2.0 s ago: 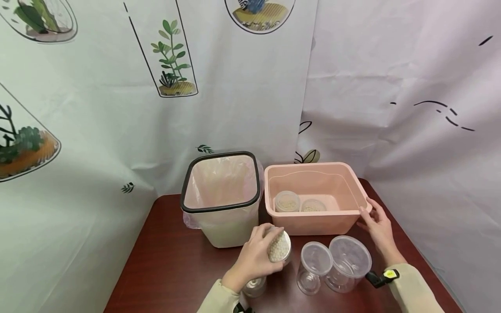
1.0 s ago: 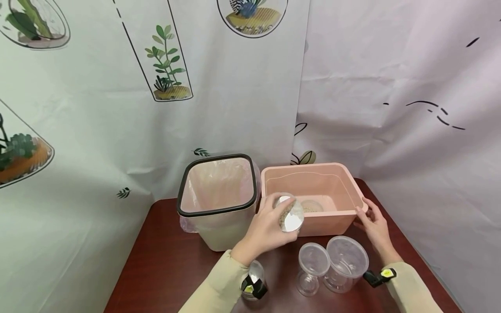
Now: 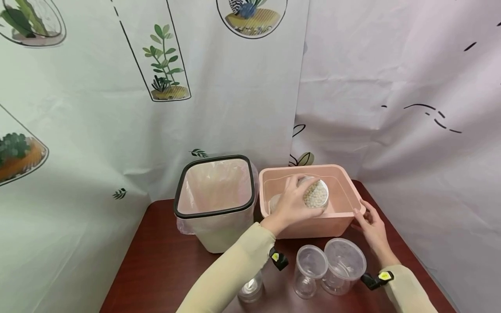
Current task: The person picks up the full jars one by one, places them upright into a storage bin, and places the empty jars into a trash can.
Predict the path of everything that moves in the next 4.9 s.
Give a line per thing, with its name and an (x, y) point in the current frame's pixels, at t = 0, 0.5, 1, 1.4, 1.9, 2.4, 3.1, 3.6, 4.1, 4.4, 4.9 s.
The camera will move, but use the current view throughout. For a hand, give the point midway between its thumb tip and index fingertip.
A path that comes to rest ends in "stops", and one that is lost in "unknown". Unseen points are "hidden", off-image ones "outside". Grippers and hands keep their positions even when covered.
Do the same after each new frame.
clear jar of grains: (315, 195) (320, 193) (325, 192) (326, 195) (332, 197) (334, 199) (336, 200) (330, 210) stops
left hand: (320, 196) (326, 195) (332, 194) (332, 197) (336, 200) (338, 202) (337, 202) (326, 202) (325, 200) (322, 197) (319, 199)

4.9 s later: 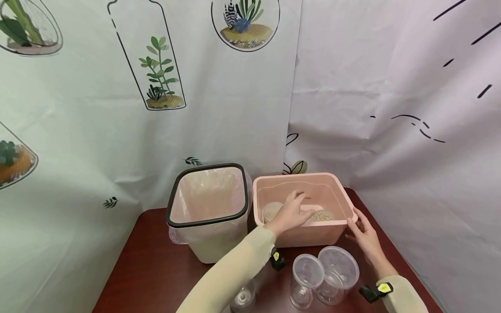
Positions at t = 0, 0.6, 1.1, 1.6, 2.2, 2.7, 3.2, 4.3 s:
large wide empty clear jar: (336, 275) (336, 275) (336, 275) (336, 275) (336, 275) (336, 275) (335, 274) (357, 251)
left hand: (312, 206) (303, 212) (286, 217) (273, 230) (244, 234) (202, 226) (182, 222) (183, 221)
right hand: (351, 216) (354, 225) (356, 232) (348, 246) (343, 266) (338, 277) (336, 279) (363, 260)

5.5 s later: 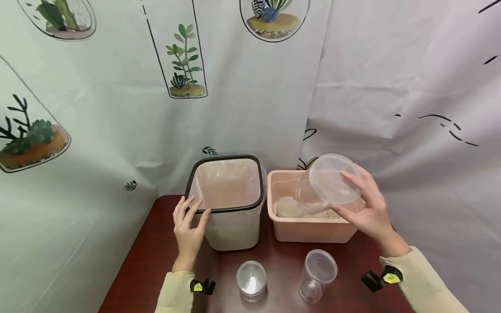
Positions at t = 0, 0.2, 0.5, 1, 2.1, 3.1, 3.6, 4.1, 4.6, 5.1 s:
large wide empty clear jar: (329, 183) (313, 181) (298, 179) (278, 170) (242, 181) (240, 198) stops
right hand: (336, 191) (322, 188) (305, 186) (283, 174) (237, 182) (234, 195) (234, 198) (244, 203) (256, 218) (273, 230)

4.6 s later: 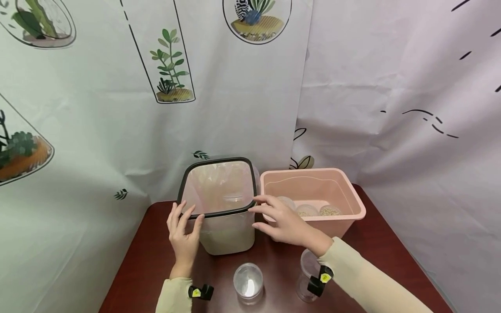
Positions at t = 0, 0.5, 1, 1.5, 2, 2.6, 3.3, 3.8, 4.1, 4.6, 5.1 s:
tall narrow empty clear jar: (310, 276) (310, 276) (310, 276) (310, 276) (310, 276) (312, 271) (312, 269) (312, 245) (311, 230) (309, 207) (297, 186)
right hand: (248, 220) (265, 231) (288, 248) (305, 254) (315, 265) (314, 276) (314, 272) (321, 253) (326, 240) (325, 217) (311, 197)

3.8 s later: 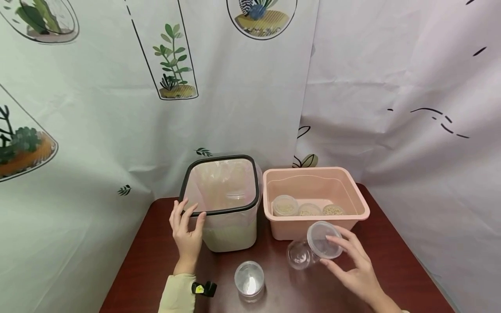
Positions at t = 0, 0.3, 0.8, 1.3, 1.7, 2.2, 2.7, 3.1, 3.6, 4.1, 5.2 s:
tall narrow empty clear jar: (314, 246) (314, 231) (313, 208) (300, 186) (283, 181) (256, 182) (244, 185) (239, 188) (237, 191) (239, 194) (241, 187)
right hand: (323, 254) (329, 241) (328, 218) (314, 197) (296, 191) (265, 191) (246, 190) (239, 193) (234, 195) (233, 197) (238, 188)

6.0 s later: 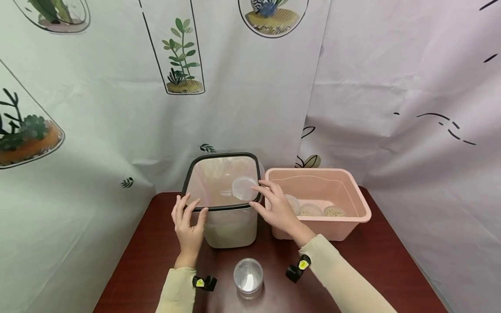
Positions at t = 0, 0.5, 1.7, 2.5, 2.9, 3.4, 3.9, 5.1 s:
short empty clear jar: (248, 278) (248, 278) (248, 278) (249, 276) (248, 276) (248, 266) (248, 246) (229, 188)
right hand: (248, 198) (255, 209) (253, 270) (248, 288) (246, 288) (247, 276) (247, 255) (228, 198)

